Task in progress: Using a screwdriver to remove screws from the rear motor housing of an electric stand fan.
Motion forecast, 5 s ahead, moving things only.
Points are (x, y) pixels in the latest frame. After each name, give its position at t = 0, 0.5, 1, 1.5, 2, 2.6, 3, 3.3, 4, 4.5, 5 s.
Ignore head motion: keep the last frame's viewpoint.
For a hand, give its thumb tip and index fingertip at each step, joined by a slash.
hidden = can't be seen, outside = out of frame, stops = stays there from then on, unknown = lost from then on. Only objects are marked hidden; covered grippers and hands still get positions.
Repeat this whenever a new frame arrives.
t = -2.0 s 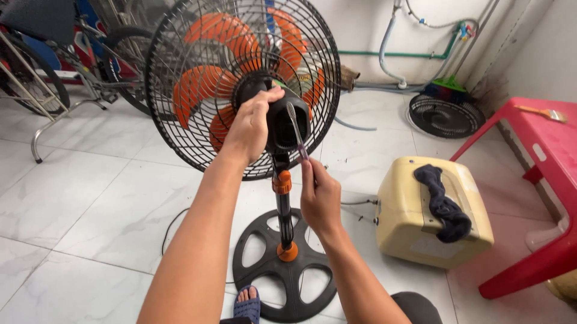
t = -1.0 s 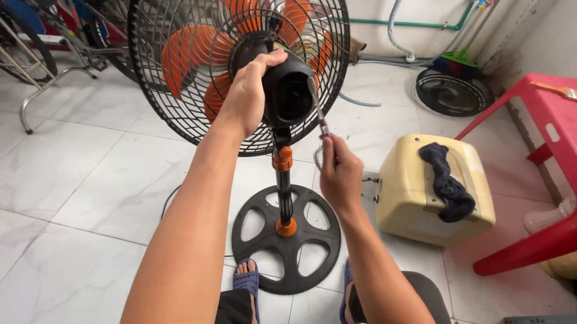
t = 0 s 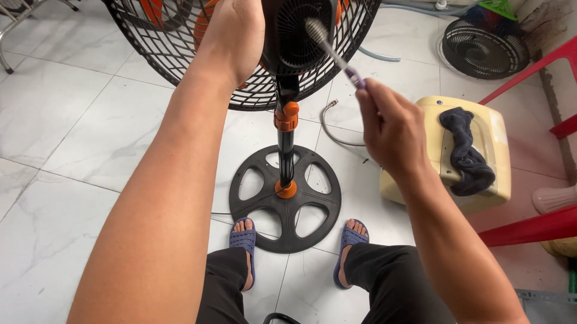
purple and white toothbrush: (350, 72) (362, 50) (364, 44) (355, 75) (345, 92) (365, 65) (353, 73) (351, 71) (349, 72) (353, 76) (360, 61)
right hand: (366, 89)/(363, 84) (376, 78)/(369, 79) (378, 71)/(369, 68) (370, 97)/(363, 93) (359, 113)/(354, 111) (367, 96)/(360, 95) (362, 100)/(356, 98) (363, 98)/(353, 100) (362, 100)/(355, 102) (363, 103)/(357, 102) (365, 92)/(361, 93)

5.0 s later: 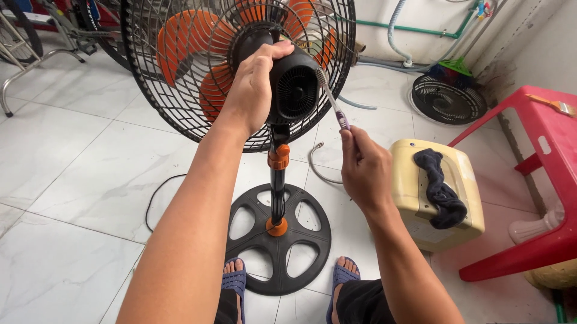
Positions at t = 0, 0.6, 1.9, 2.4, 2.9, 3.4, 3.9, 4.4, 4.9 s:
purple and white toothbrush: (338, 112) (327, 112) (345, 155) (294, 165) (282, 141) (283, 140) (308, 134) (318, 126) (323, 129)
black and orange stand fan: (284, 98) (279, 96) (290, 92) (294, 93) (289, 95) (296, 92) stops
left hand: (264, 56)/(295, 51) (261, 57)/(294, 51) (277, 44)/(276, 47) (278, 51)/(283, 45) (303, 25)/(291, 57) (302, 36)/(283, 73) (295, 43)/(283, 70) (296, 41)/(284, 66) (295, 44)/(278, 71)
right hand: (343, 135)/(340, 136) (339, 131)/(336, 131) (344, 171)/(332, 169) (307, 185)/(300, 176) (294, 161)/(282, 154) (291, 162)/(279, 155) (311, 158)/(301, 152) (322, 148)/(315, 137) (323, 150)/(321, 138)

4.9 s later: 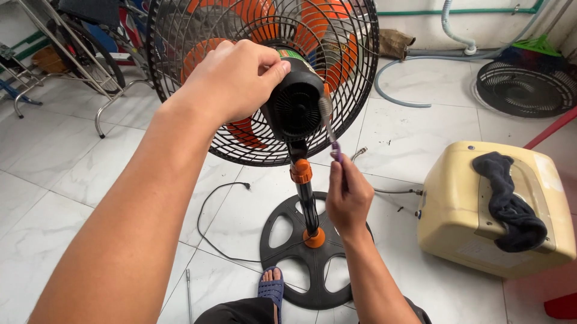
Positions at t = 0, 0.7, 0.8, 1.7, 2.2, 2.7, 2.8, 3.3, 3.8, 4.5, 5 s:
purple and white toothbrush: (334, 144) (327, 139) (329, 140) (353, 120) (333, 135) (357, 127) (353, 143) (328, 165) (332, 161) (319, 159) (324, 170)
black and orange stand fan: (290, 113) (290, 112) (288, 113) (276, 116) (272, 118) (275, 116) (278, 115) (290, 112) (295, 115) stops
left hand: (283, 64)/(270, 93) (285, 65)/(268, 93) (284, 64)/(266, 93) (272, 68)/(279, 90) (268, 56)/(280, 80) (264, 42)/(281, 67) (279, 68)/(284, 70) (287, 91)/(285, 71) (286, 90)/(288, 73) (282, 84)/(289, 75) (282, 87)/(289, 76)
right hand: (335, 166)/(333, 154) (331, 164)/(326, 158) (336, 163)/(331, 155) (358, 142)/(352, 137) (338, 154)/(331, 148) (359, 150)/(350, 147) (357, 164)/(346, 161) (331, 186)/(320, 178) (333, 183)/(325, 173) (324, 183)/(316, 174) (325, 192)/(316, 184)

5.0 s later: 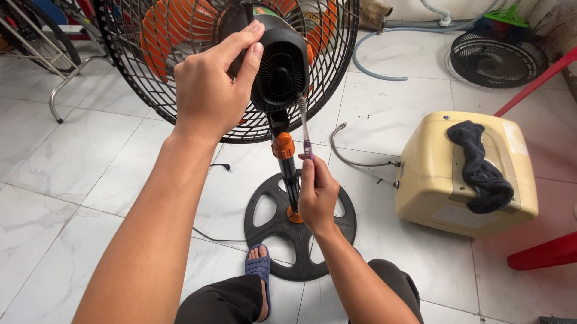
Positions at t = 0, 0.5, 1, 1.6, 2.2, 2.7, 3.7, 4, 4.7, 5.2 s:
purple and white toothbrush: (307, 141) (298, 142) (300, 144) (284, 140) (279, 115) (282, 112) (303, 108) (303, 112) (325, 112) (315, 110)
black and orange stand fan: (274, 79) (273, 79) (272, 79) (267, 78) (272, 73) (272, 71) (261, 74) (259, 79) (262, 77) (268, 72)
left hand: (256, 45)/(264, 33) (258, 48)/(264, 31) (258, 48)/(263, 32) (227, 30)/(264, 31) (223, 28)/(263, 25) (220, 28)/(261, 25) (224, 36)/(256, 26) (241, 45)/(257, 28) (246, 50)/(256, 30) (237, 53)/(245, 34)
right hand: (308, 164)/(298, 157) (302, 166)/(292, 158) (303, 170)/(291, 161) (290, 167)/(282, 154) (286, 140)/(277, 130) (288, 136)/(279, 127) (309, 130)/(298, 125) (311, 134)/(300, 129) (326, 135)/(319, 124) (323, 134)/(317, 123)

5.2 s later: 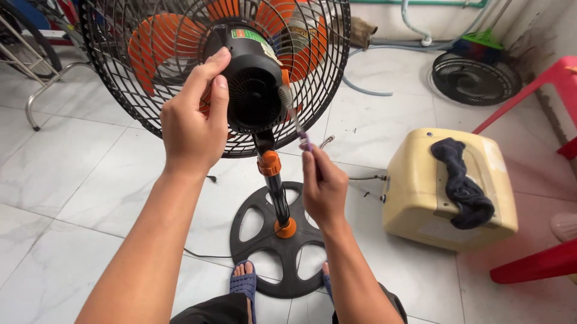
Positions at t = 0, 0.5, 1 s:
purple and white toothbrush: (301, 132) (304, 131) (369, 164)
left hand: (220, 79)/(229, 60) (226, 78)/(236, 58) (263, 88)/(238, 58)
right hand: (309, 157)/(303, 146) (308, 157)/(301, 146) (375, 179)/(359, 179)

